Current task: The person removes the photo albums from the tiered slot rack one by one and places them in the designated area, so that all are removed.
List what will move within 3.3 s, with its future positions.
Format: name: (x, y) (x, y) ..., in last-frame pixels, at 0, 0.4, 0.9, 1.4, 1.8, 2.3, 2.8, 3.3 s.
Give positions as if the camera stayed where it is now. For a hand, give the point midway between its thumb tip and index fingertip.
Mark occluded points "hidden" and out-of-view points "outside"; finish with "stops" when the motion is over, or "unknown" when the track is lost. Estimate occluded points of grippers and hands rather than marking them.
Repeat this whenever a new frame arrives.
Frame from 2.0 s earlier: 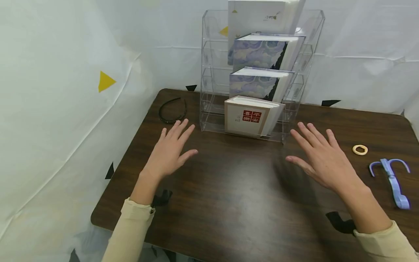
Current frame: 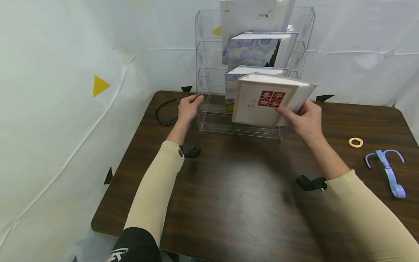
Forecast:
beige photo album with red Chinese characters: (268, 101) (339, 95) (315, 135) (310, 136) stops
photo album with wheat field painting cover: (245, 73) (245, 73) (245, 73) (245, 73) (245, 73) (245, 73) (245, 73) (258, 92)
right hand: (280, 104) (350, 95) (328, 128) (327, 128) (323, 127) (299, 94) (273, 88) (266, 102)

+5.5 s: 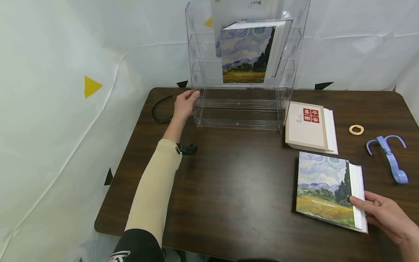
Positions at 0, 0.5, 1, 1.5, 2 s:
right hand: (347, 191) (353, 192) (345, 164) (297, 91) (279, 53)

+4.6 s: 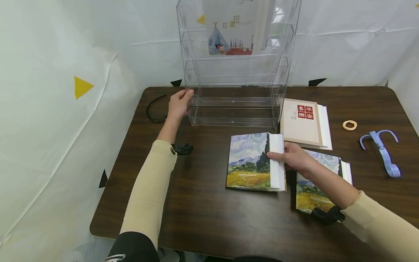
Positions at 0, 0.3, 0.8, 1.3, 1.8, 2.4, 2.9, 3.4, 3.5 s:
left hand: (194, 92) (194, 92) (194, 92) (194, 92) (194, 92) (193, 92) (192, 90) (189, 54) (193, 45)
right hand: (267, 153) (268, 153) (272, 147) (270, 150) (278, 116) (278, 87) stops

